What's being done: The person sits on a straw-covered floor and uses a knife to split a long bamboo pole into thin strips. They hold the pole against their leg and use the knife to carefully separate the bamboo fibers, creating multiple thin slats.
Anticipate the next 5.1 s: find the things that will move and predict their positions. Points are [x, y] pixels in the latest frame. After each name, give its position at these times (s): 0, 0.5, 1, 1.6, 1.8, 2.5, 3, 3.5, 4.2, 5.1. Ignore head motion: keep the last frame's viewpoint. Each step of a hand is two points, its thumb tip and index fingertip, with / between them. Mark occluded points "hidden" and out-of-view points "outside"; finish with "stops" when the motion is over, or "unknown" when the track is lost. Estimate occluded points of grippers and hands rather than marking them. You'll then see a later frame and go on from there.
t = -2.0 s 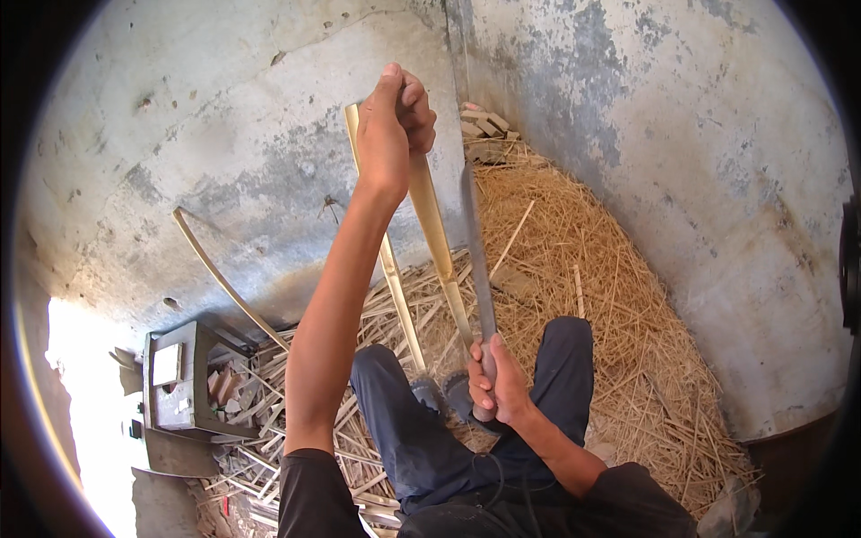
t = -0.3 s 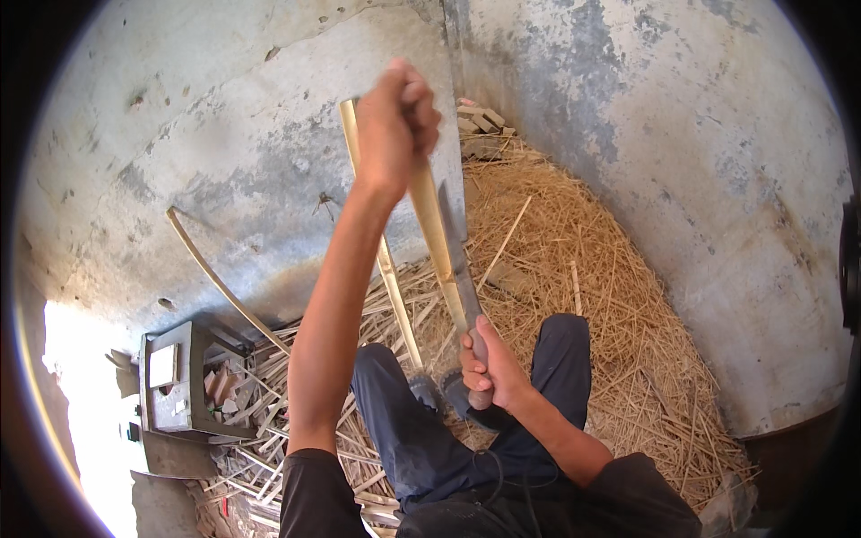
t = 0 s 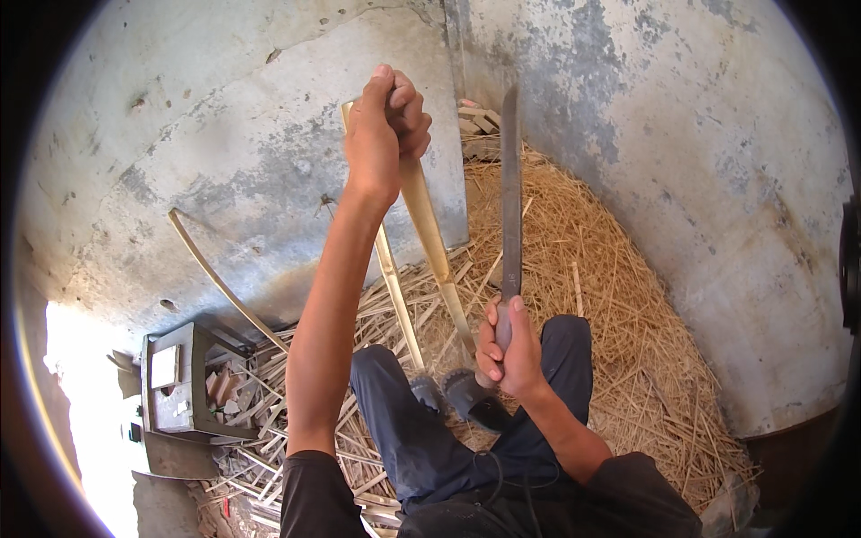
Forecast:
long machete knife: [511, 242] [479, 247] [456, 251] [480, 269] [490, 262] [506, 249] [493, 244] [470, 261] [462, 294] [469, 320]
right hand: [516, 295]/[489, 321] [490, 296]/[472, 323] [471, 293]/[459, 322] [499, 309]/[476, 339] [497, 311]/[472, 339] [518, 288]/[492, 313] [508, 296]/[483, 326] [484, 301]/[467, 330] [470, 326]/[461, 350] [461, 361]/[468, 363]

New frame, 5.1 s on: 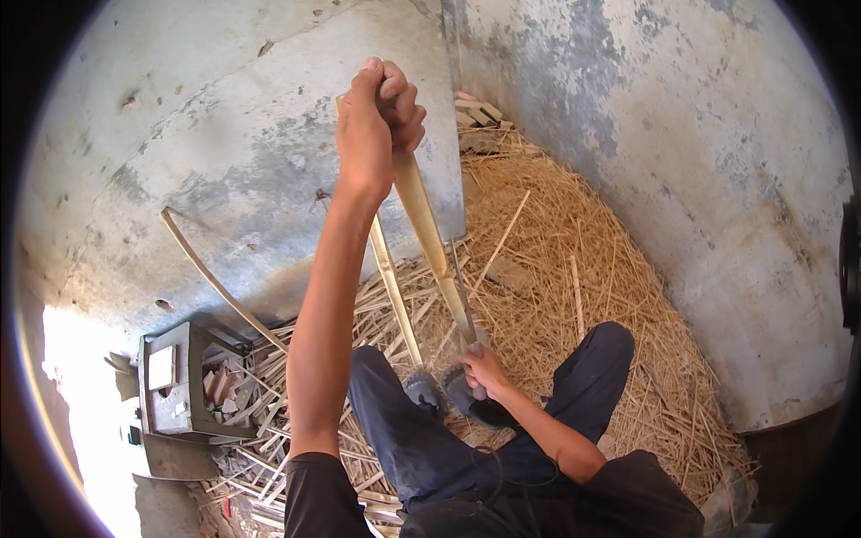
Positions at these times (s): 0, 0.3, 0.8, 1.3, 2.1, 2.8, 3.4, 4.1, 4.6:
long machete knife: [467, 316] [486, 367] [492, 305] [475, 289] [459, 285] [456, 279] [454, 290] [450, 280] [459, 318]
left hand: [377, 60]/[381, 100] [368, 58]/[380, 97] [374, 60]/[381, 100] [372, 61]/[379, 101] [361, 65]/[371, 101] [361, 66]/[374, 100] [356, 68]/[369, 105] [355, 67]/[369, 100] [347, 70]/[362, 101]
right hand: [459, 357]/[467, 359] [478, 392]/[481, 395] [489, 336]/[487, 351] [493, 314]/[470, 344] [474, 317]/[460, 346] [473, 312]/[460, 340] [463, 323]/[456, 350] [457, 303]/[450, 331] [466, 330]/[463, 355]

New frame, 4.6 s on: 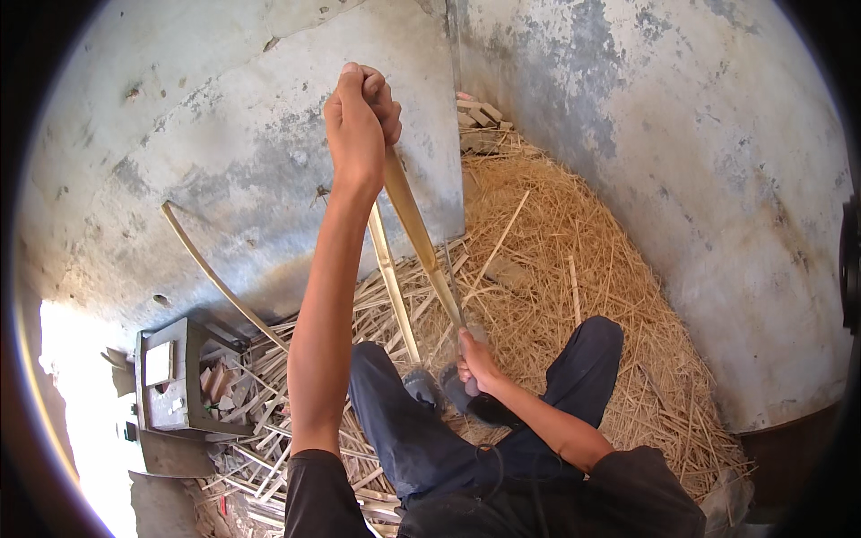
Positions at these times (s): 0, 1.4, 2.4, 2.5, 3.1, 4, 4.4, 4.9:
long machete knife: [459, 316] [478, 360] [477, 363] [478, 364] [479, 366] [481, 376] [483, 381] [485, 372]
left hand: [356, 66]/[371, 97] [365, 60]/[381, 97] [363, 61]/[377, 98] [365, 64]/[376, 98] [344, 70]/[355, 102] [335, 72]/[348, 104] stops
right hand: [466, 327]/[462, 353] [468, 377]/[474, 382] [469, 387]/[475, 391] [469, 388]/[476, 391] [472, 389]/[477, 392] [475, 396]/[475, 402] [476, 404]/[478, 410] [477, 392]/[472, 402]

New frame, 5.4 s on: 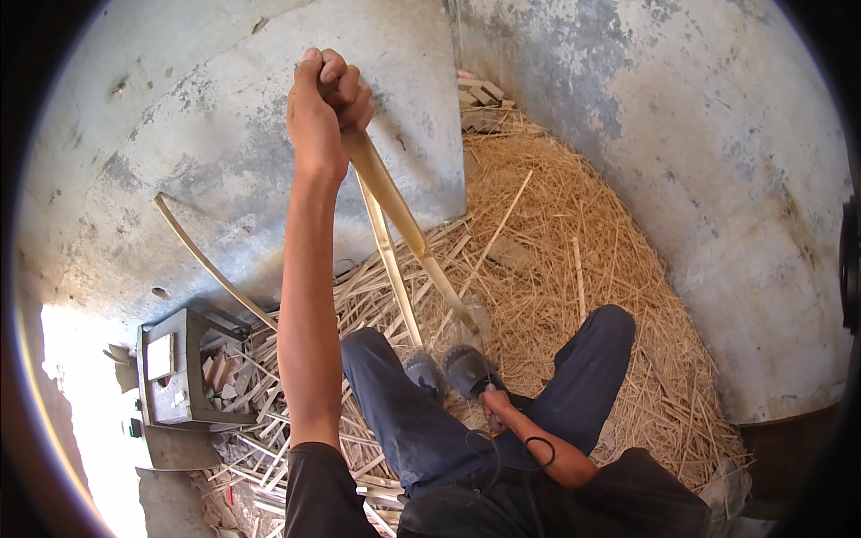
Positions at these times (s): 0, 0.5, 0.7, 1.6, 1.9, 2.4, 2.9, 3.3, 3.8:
long machete knife: [487, 374] [485, 366] [490, 374] [479, 263] [490, 253] [497, 234] [488, 235] [479, 264] [472, 270]
long split bamboo slat: [402, 219] [400, 222] [401, 221] [420, 223] [417, 219] [404, 224] [413, 216] [415, 219] [429, 224]
left hand: [317, 52]/[327, 84] [312, 56]/[324, 88] [309, 55]/[323, 88] [357, 47]/[363, 97] [359, 53]/[369, 89] [329, 62]/[342, 95] [351, 61]/[358, 92] [346, 63]/[352, 92] [367, 59]/[371, 89]
right hand: [480, 393]/[483, 398] [479, 388]/[480, 395] [480, 395]/[483, 400] [502, 304]/[480, 338] [510, 300]/[483, 336] [513, 286]/[485, 324] [505, 275]/[480, 314] [495, 292]/[479, 329] [487, 295]/[474, 333]

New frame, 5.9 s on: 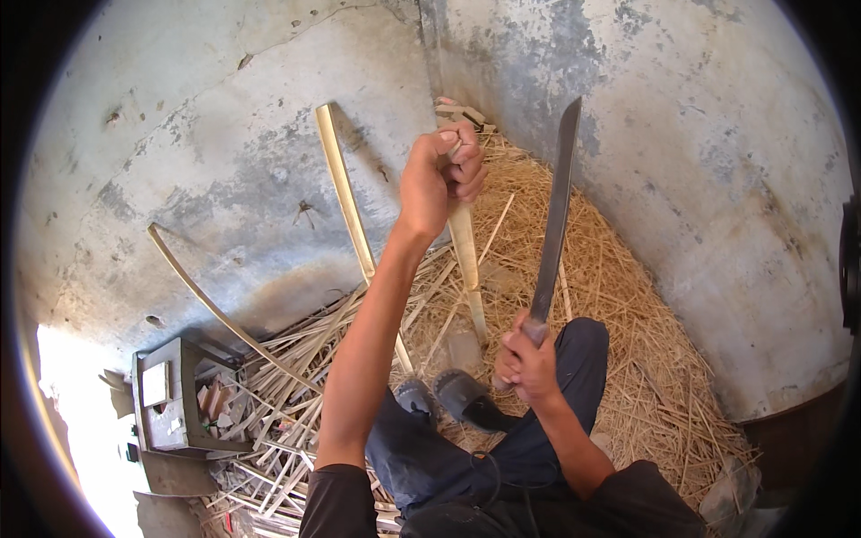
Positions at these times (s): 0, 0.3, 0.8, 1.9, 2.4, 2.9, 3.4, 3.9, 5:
long machete knife: [552, 249] [494, 284] [486, 288] [475, 297] [477, 284] [472, 298] [473, 284] [482, 309] [484, 323]
long split bamboo slat: [465, 253] [464, 254] [455, 258] [438, 259] [452, 261] [429, 257] [446, 258] hidden [446, 274]
left hand: [451, 130]/[450, 161] [445, 133]/[444, 167] [431, 136]/[431, 171] [397, 144]/[400, 173] [416, 147]/[420, 176] [379, 144]/[383, 171] [407, 144]/[411, 176] unknown
right hand: [503, 334]/[513, 335] [478, 350]/[488, 347] [478, 352]/[487, 349] [482, 359]/[484, 360] [469, 348]/[478, 351] [476, 353]/[484, 351] [464, 340]/[471, 337] [479, 358]/[486, 357] [481, 362]/[487, 361]

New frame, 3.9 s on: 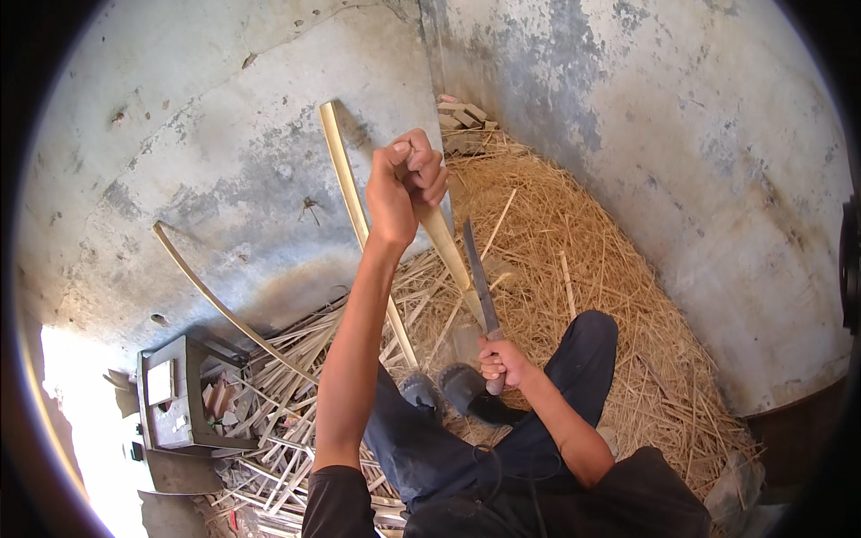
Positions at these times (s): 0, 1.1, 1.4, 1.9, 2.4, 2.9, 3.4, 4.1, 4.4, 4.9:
long machete knife: [486, 303] [488, 317] [478, 308] [485, 327] [490, 349] [486, 348] [478, 347] [462, 235] [440, 215] [467, 193]
long split bamboo slat: hidden [451, 263] [446, 264] [418, 303] [422, 350] [426, 359] [407, 377] [439, 306] [442, 308] [473, 272]
right hand: [483, 352]/[490, 351] [486, 357]/[492, 356] [479, 353]/[483, 355] [486, 371]/[488, 374] [491, 379]/[493, 382] [489, 384]/[491, 388] [490, 384]/[493, 381] [500, 300]/[501, 283] [491, 290]/[491, 271] [507, 267]/[513, 252]

